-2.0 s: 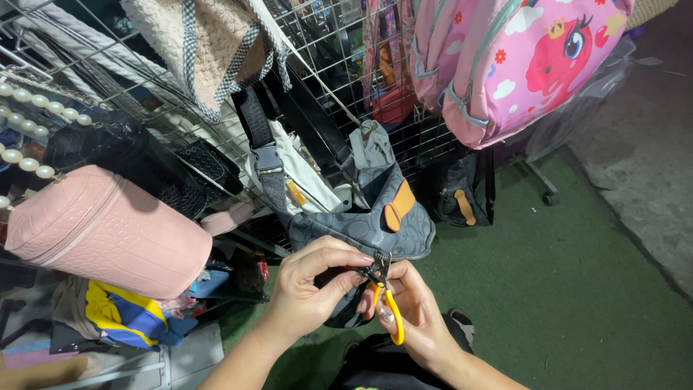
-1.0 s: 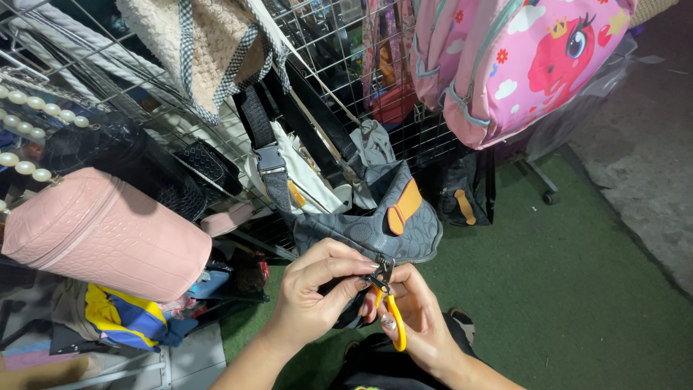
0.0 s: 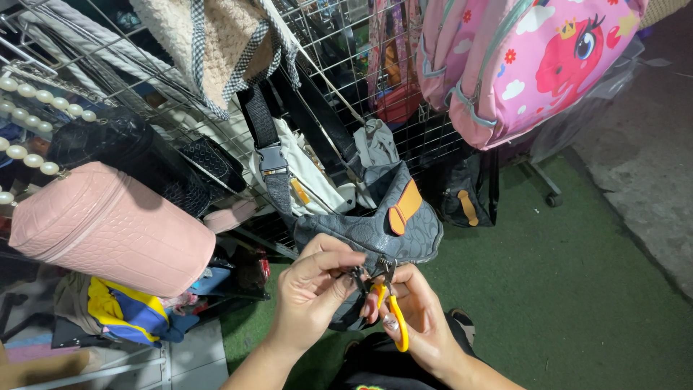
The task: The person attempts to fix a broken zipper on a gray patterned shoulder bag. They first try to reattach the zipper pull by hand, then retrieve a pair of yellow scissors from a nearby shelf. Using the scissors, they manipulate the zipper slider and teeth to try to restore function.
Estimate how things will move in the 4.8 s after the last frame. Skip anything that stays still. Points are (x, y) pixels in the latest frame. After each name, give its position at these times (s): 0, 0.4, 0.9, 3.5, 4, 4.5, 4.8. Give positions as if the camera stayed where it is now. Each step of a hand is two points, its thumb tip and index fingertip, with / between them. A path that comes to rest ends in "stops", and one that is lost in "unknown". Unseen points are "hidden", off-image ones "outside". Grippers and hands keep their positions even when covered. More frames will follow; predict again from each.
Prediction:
gray patterned shoulder bag: (366, 243) (358, 257) (356, 257) (367, 283) (357, 278) (354, 289) (361, 286)
yellow-handled scissors: (388, 297) (396, 297) (408, 297) (423, 308) (415, 305) (410, 307) (414, 302)
small dark zipper pull: (357, 277) (291, 295) hidden hidden hidden hidden hidden
left hand: (355, 280)/(359, 263) (279, 295)/(287, 270) (349, 265)/(351, 252) unknown
right hand: (382, 318)/(381, 286) (389, 314)/(387, 286) (404, 316)/(396, 285) (419, 326)/(426, 299) (412, 322)/(417, 302) (405, 329)/(416, 307) (409, 323)/(422, 305)

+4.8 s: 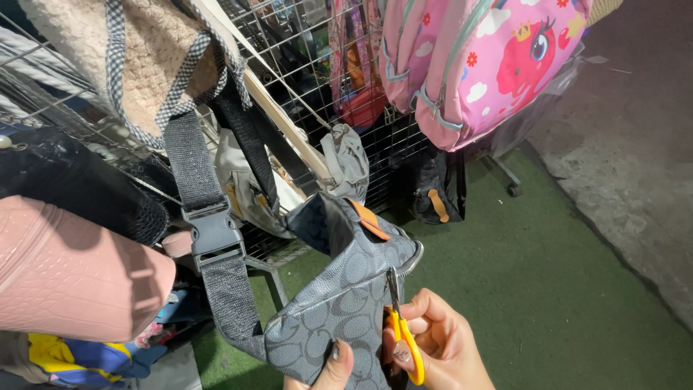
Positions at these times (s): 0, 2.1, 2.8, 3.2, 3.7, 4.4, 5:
gray patterned shoulder bag: (341, 301) (352, 303) (347, 297) (338, 296) (346, 289) (364, 291) (363, 282)
yellow-handled scissors: (397, 319) (410, 328) (402, 331) (401, 328) (402, 331) (408, 345) (405, 341)
right hand: (394, 342)/(405, 320) (410, 351)/(415, 324) (401, 352)/(405, 325) (398, 354)/(407, 325) (398, 351)/(409, 325) (409, 361)/(415, 336) (399, 354)/(408, 337)

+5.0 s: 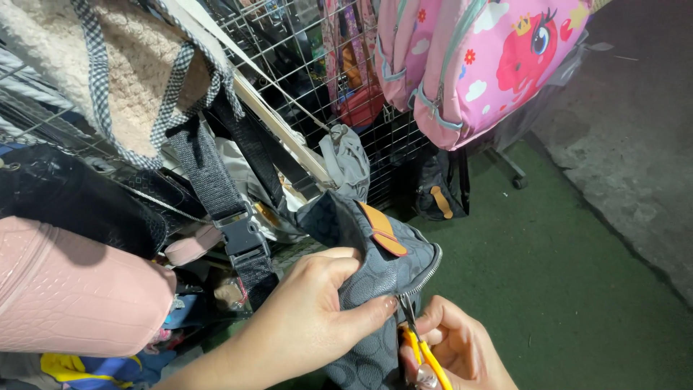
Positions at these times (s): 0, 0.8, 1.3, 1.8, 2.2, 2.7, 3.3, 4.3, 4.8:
gray patterned shoulder bag: (370, 282) (375, 281) (375, 281) (382, 287) (386, 288) (387, 291) (384, 292) (381, 302) (378, 309)
yellow-handled scissors: (416, 340) (417, 337) (416, 332) (425, 338) (427, 341) (427, 347) (426, 350) (452, 297) (438, 294)
left hand: (388, 306)/(388, 287) (389, 298)/(383, 298) (392, 299)/(391, 293) (398, 309)/(386, 307) (400, 313)/(382, 312) (399, 318)/(388, 312) (394, 318)/(397, 305) (390, 345)/(392, 308) (393, 347)/(391, 313)
right hand: (410, 353)/(419, 336) (416, 358)/(422, 334) (410, 356)/(420, 328) (425, 361)/(425, 335) (427, 361)/(428, 339) (419, 366)/(427, 342) (421, 368)/(425, 337) (436, 322)/(444, 281) (434, 316)/(423, 283)

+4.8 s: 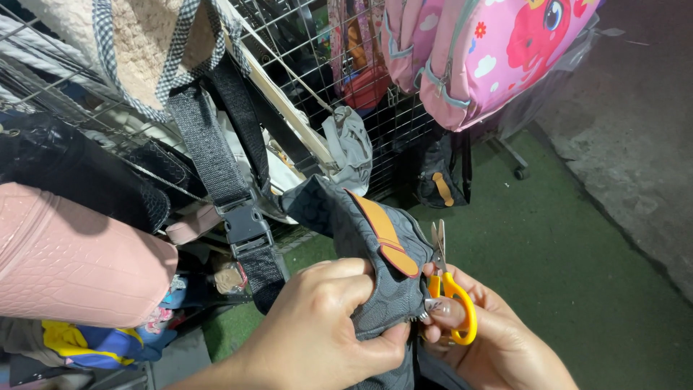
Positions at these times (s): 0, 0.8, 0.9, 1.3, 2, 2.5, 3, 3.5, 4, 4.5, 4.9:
gray patterned shoulder bag: (384, 295) (365, 282) (363, 280) (362, 277) (331, 273) (325, 278) (340, 285) (339, 284) (342, 288) (343, 284) (345, 283)
yellow-handled scissors: (444, 282) (459, 308) (442, 306) (445, 293) (428, 274) (476, 288) (484, 341) (480, 344) (487, 356) (486, 355) (487, 346)
left hand: (401, 333)/(400, 298) (379, 311)/(393, 284) (376, 309)/(393, 280) (379, 300)/(377, 276) (327, 362)/(279, 297) (304, 336)/(300, 315) (309, 343)/(291, 336) (310, 341)/(306, 325) (308, 344)/(297, 334) (309, 343)/(292, 332) (308, 345)/(299, 332)
right hand: (439, 303)/(428, 270) (438, 310)/(456, 282) (423, 315)/(441, 285) (427, 299)/(443, 272) (405, 292)/(421, 258) (466, 317)/(467, 273) (517, 370)/(488, 331) (512, 375)/(495, 338) (522, 386)/(498, 341) (524, 381)/(501, 338) (516, 375)/(490, 337)

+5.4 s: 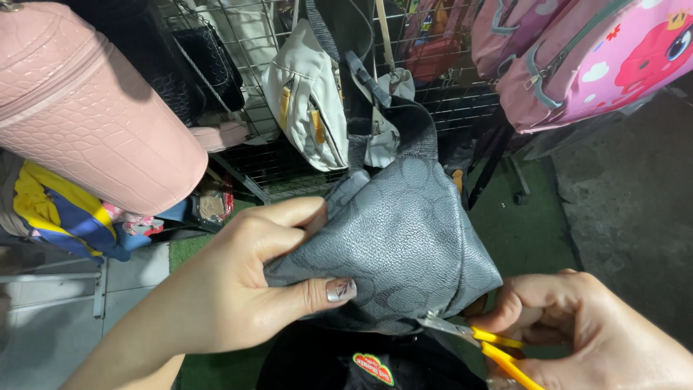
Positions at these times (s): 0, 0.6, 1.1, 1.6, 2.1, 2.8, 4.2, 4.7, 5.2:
gray patterned shoulder bag: (395, 247) (375, 223) (323, 207) (303, 186) (279, 168) (299, 191) (342, 225) (344, 226) (339, 228)
yellow-handled scissors: (481, 339) (443, 305) (412, 284) (382, 253) (362, 232) (408, 270) (432, 322) (417, 330) (410, 319)
left hand: (346, 301)/(335, 279) (362, 285)/(311, 273) (362, 273)/(332, 256) (359, 238)/(313, 217) (318, 214)/(291, 219) (326, 264)/(311, 261) (329, 307)/(321, 307) (324, 311)/(322, 305) (329, 316)/(325, 308)
right hand: (502, 369)/(485, 338) (452, 336)/(457, 309) (422, 302)/(433, 275) (386, 274)/(409, 229) (365, 250)/(385, 203) (411, 289)/(421, 257) (466, 342)/(486, 339) (451, 351)/(467, 349) (437, 349)/(457, 339)

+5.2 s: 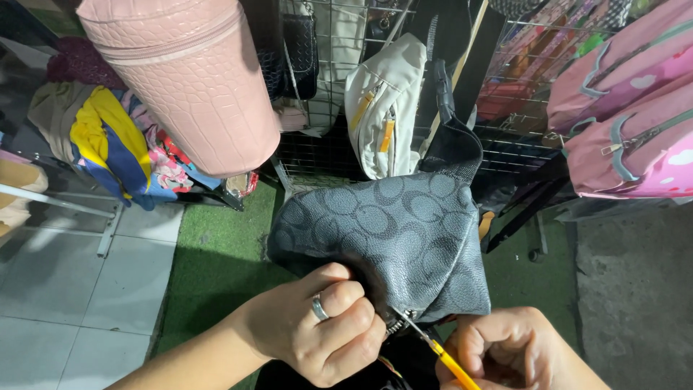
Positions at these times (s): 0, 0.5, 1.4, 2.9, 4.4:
gray patterned shoulder bag: (390, 244) (391, 244) (386, 235) (381, 221) (383, 227)
yellow-handled scissors: (437, 348) (444, 346) (453, 338) (455, 325) (460, 326)
left hand: (367, 330)/(365, 322) (375, 332)/(365, 323) (377, 333)/(367, 325) (386, 313)/(377, 296) (388, 315)/(384, 304)
right hand: (463, 384)/(485, 378) (472, 369)/(490, 366) (467, 374)/(497, 355) (458, 357)/(486, 336) (468, 363)/(496, 335)

